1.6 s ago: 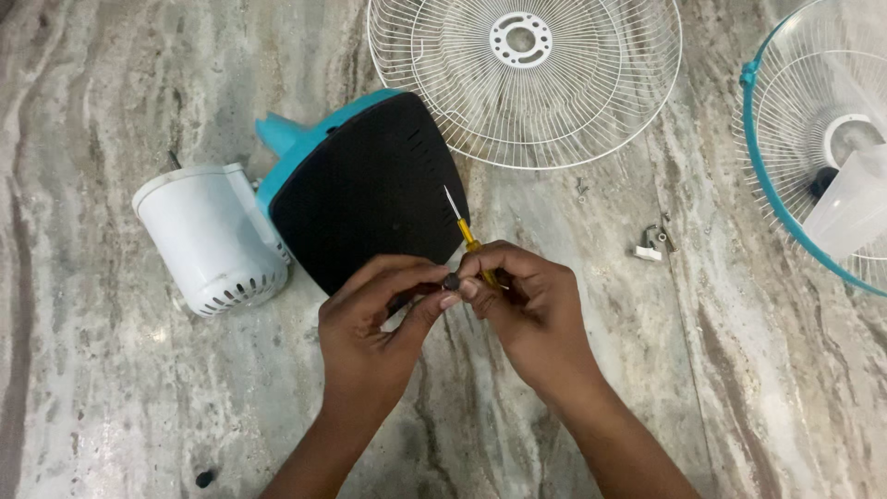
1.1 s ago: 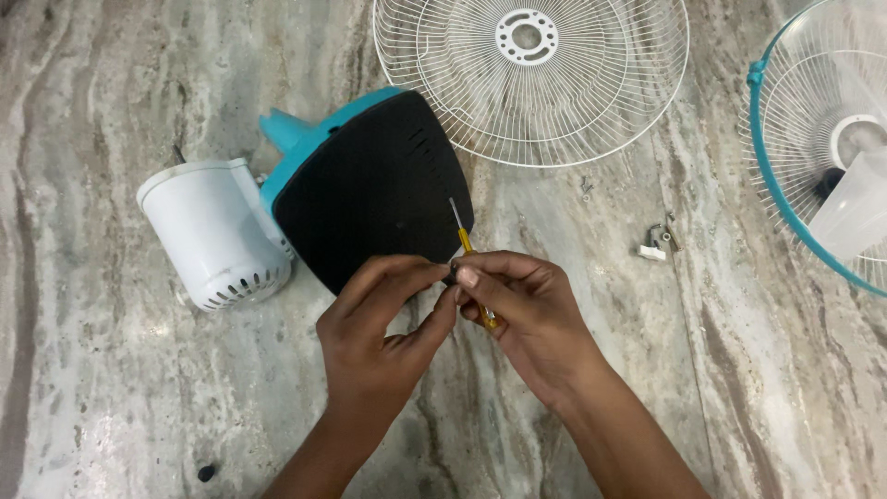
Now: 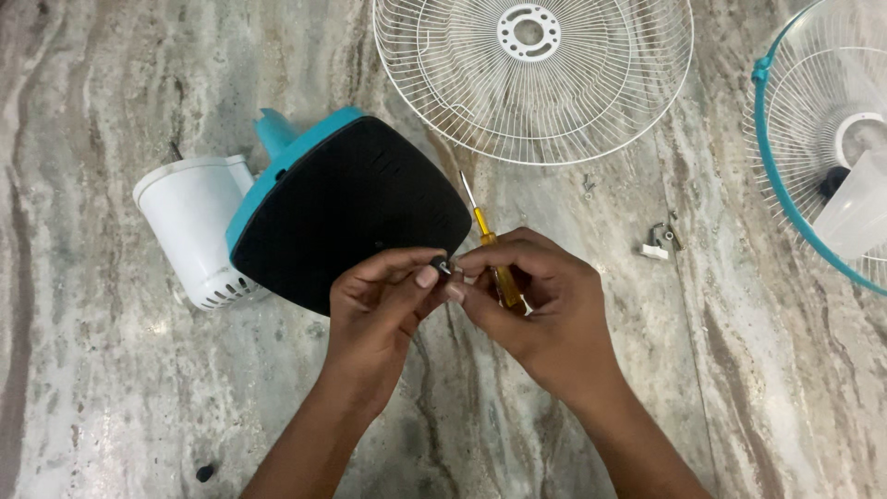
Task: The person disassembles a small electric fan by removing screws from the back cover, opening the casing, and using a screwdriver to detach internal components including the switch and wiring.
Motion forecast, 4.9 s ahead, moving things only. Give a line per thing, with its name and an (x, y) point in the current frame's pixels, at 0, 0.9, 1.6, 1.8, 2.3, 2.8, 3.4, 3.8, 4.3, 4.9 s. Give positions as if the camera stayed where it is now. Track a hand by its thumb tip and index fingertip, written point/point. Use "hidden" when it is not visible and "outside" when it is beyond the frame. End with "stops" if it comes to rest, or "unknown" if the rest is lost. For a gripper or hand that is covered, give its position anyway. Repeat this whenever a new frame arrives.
yellow-handled screwdriver: (492, 249) (486, 242) (460, 260) (460, 257) (493, 244) (490, 246) (490, 244) (468, 254) (462, 254) (480, 248)
small black rubber foot with screw: (442, 266) (446, 274) (457, 284) (453, 280) (441, 269) (447, 270) (448, 273) (457, 281) (455, 279) (465, 288)
left hand: (429, 272)/(439, 255) (445, 289)/(439, 265) (458, 297)/(444, 259) (455, 296)/(438, 249) (426, 267)/(453, 258) (437, 277)/(454, 254) (449, 288)/(450, 259) (456, 292)/(452, 261) (452, 289)/(451, 260) (463, 300)/(459, 270)
right hand: (458, 294)/(459, 268) (460, 280)/(466, 269) (472, 278)/(455, 285) (469, 278)/(456, 287) (449, 298)/(461, 267) (463, 294)/(467, 268) (465, 293)/(470, 271) (470, 284)/(454, 272) (475, 280)/(455, 273) (477, 288)/(469, 279)

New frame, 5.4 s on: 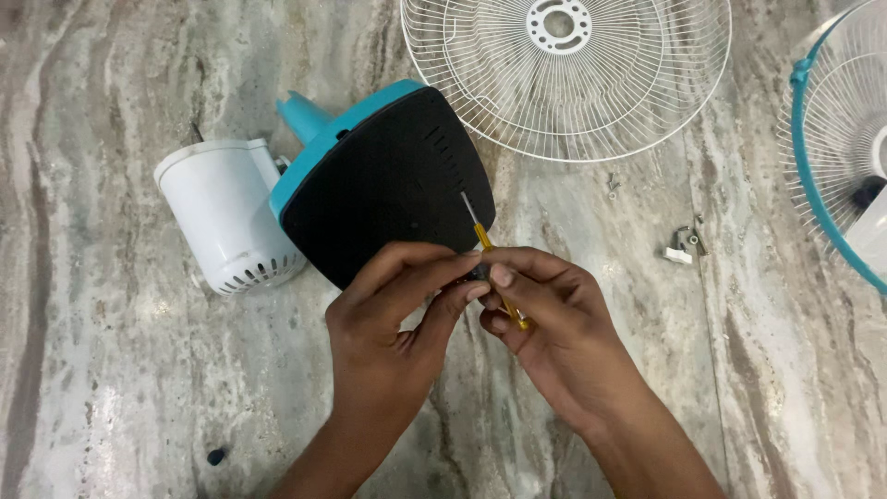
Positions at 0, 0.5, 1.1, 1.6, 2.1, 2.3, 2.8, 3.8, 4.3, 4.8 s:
yellow-handled screwdriver: (489, 248) (506, 239) (515, 249) (536, 240) (529, 244) (531, 241) (529, 241) (520, 240) (496, 256) (559, 240)
small black rubber foot with screw: (480, 272) (481, 277) (503, 296) (488, 280) (488, 282) (492, 279) (488, 279) (515, 259) (497, 285) (526, 248)
left hand: (476, 285)/(474, 258) (483, 293)/(476, 259) (505, 317)/(504, 282) (484, 298)/(487, 265) (479, 287)/(490, 271) (478, 284)/(492, 273) (474, 280)/(485, 272) (504, 305)/(490, 252) (502, 303)/(496, 264) (493, 295)/(473, 242)
right hand: (503, 273)/(480, 268) (492, 281)/(488, 276) (505, 295)/(505, 288) (515, 299)/(504, 269) (492, 305)/(493, 262) (498, 296)/(497, 257) (498, 299)/(494, 261) (537, 265)/(510, 251) (519, 282)/(489, 270) (534, 260)/(529, 246)

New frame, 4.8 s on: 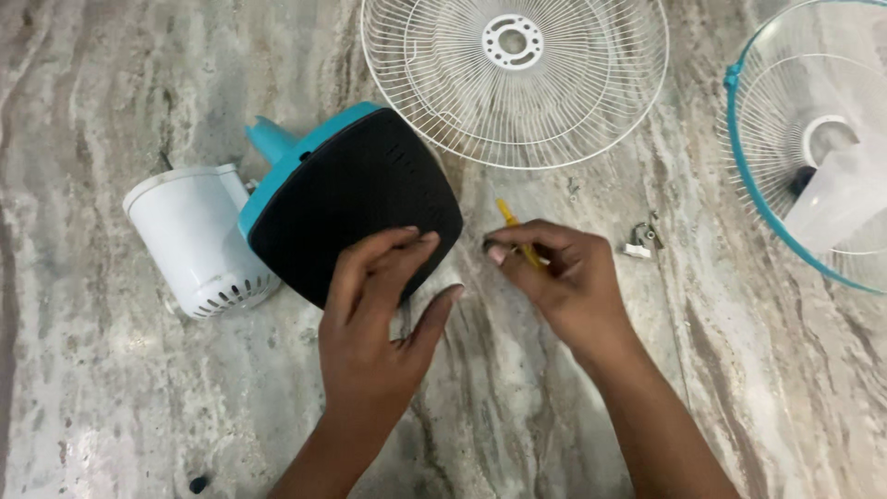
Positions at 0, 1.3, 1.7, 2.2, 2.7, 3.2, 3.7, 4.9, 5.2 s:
yellow-handled screwdriver: (521, 237) (499, 316) (597, 269) (537, 260) (522, 258) (510, 259) (617, 193) (542, 197) (564, 207)
small black rubber foot with screw: (491, 247) (603, 212) stops
teal fan base: (288, 161) (326, 213) (405, 246) (407, 248) (408, 258) (370, 242) (355, 234) (336, 210) (281, 189)
black base cover plate: (355, 205) (394, 267) (450, 278) (454, 285) (436, 313) (432, 311) (515, 307) (460, 341) (460, 341)
left hand: (457, 292)/(433, 242) (364, 288)/(309, 209) (412, 320)/(397, 254) (428, 347)/(421, 282) (392, 349)/(422, 281) (298, 294)/(326, 225) (257, 259)/(268, 203) (275, 264)/(305, 248) (191, 269)/(247, 226)
right hand: (499, 258)/(495, 245) (471, 316)/(486, 296) (566, 275)/(579, 252) (522, 280)/(536, 235) (491, 270)/(489, 257) (475, 268)/(476, 251) (591, 200)/(584, 214) (523, 211)/(540, 241) (544, 204)/(545, 234)

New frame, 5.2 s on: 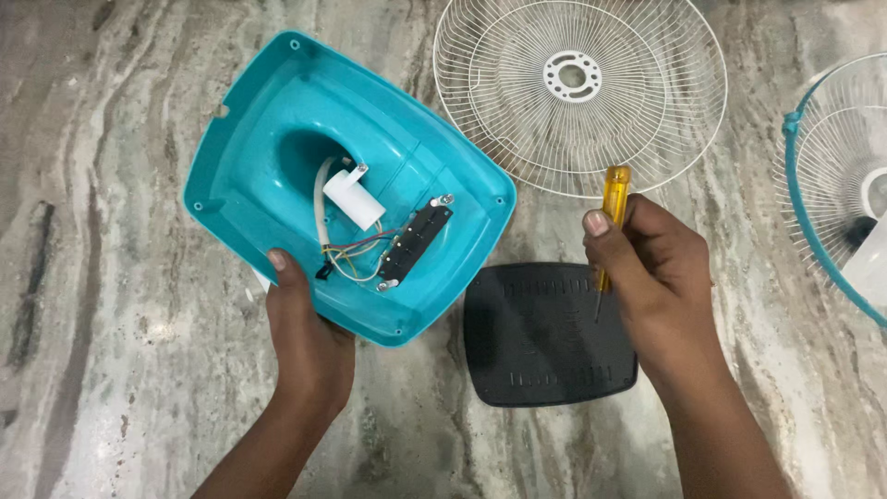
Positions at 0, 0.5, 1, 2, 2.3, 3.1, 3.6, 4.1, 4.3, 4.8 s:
yellow-handled screwdriver: (611, 222) (539, 242) (534, 257) (541, 262) (541, 264) (516, 275) (501, 261) (495, 264) (498, 266) (483, 256)
teal fan base: (346, 190) (367, 199) (395, 221) (372, 205) (373, 206) (382, 212) (379, 214) (368, 207) (370, 208) (377, 214)
left hand: (269, 250)/(312, 221) (305, 261)/(329, 240) (357, 271)/(378, 273) (322, 263)/(331, 246) (322, 265)/(336, 246) (335, 268)/(354, 247) (331, 267)/(352, 250) (319, 263)/(344, 243) (320, 264)/(345, 244) (330, 265)/(348, 247)
right hand: (592, 218)/(590, 248) (515, 268)/(522, 274) (509, 264)/(513, 265) (525, 265)/(524, 243) (523, 263)/(524, 246) (505, 278)/(501, 265) (511, 279)/(500, 260) (501, 274)/(498, 267) (502, 274)/(495, 256) (503, 276)/(490, 253)

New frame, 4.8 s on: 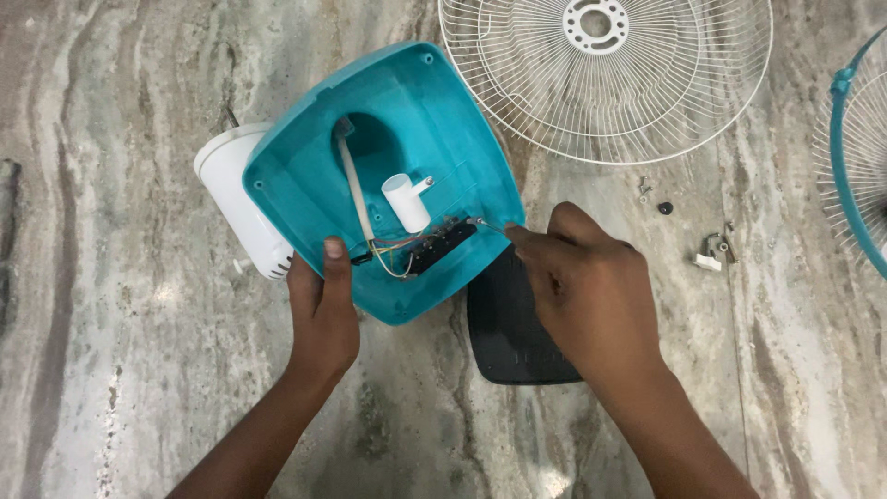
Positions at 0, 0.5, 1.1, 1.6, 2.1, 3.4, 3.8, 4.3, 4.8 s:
yellow-handled screwdriver: (502, 231) (512, 237) (512, 231) (519, 242) (504, 231) (523, 247) (525, 250) (524, 255) (506, 255)
teal fan base: (384, 183) (377, 176) (370, 177) (374, 184) (372, 181) (401, 202) (400, 191) (394, 186) (395, 185)
left hand: (333, 240)/(352, 219) (324, 235)/(349, 215) (318, 236)/(340, 210) (322, 234)/(350, 214) (318, 233)/(343, 213) (360, 239)/(328, 200) (454, 312)/(456, 279) (430, 264)/(443, 238) (439, 255)/(446, 231)
right hand: (523, 254)/(509, 228) (521, 252)/(514, 237) (521, 247)/(516, 232) (518, 254)/(515, 236) (522, 255)/(513, 231) (521, 267)/(515, 242) (523, 274)/(517, 240) (522, 268)/(516, 240) (517, 267)/(510, 248)

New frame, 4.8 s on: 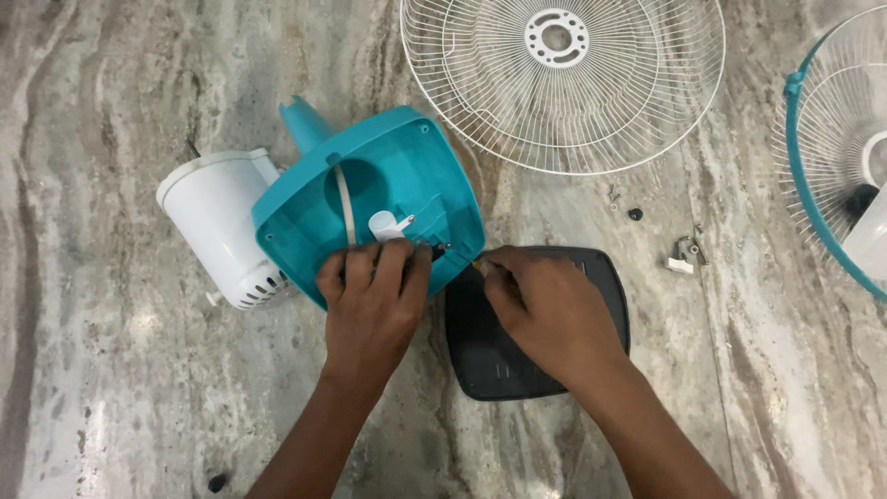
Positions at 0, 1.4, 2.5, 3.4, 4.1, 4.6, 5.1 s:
yellow-handled screwdriver: (481, 268) (476, 263) (463, 256) (475, 267) (469, 263) (475, 273) (477, 270)
right hand: (492, 280)/(484, 260) (487, 264)/(483, 273) (478, 276)/(468, 257) (472, 277)/(471, 260) (476, 272)/(472, 264) (465, 280)/(470, 267) (478, 278)/(470, 261)

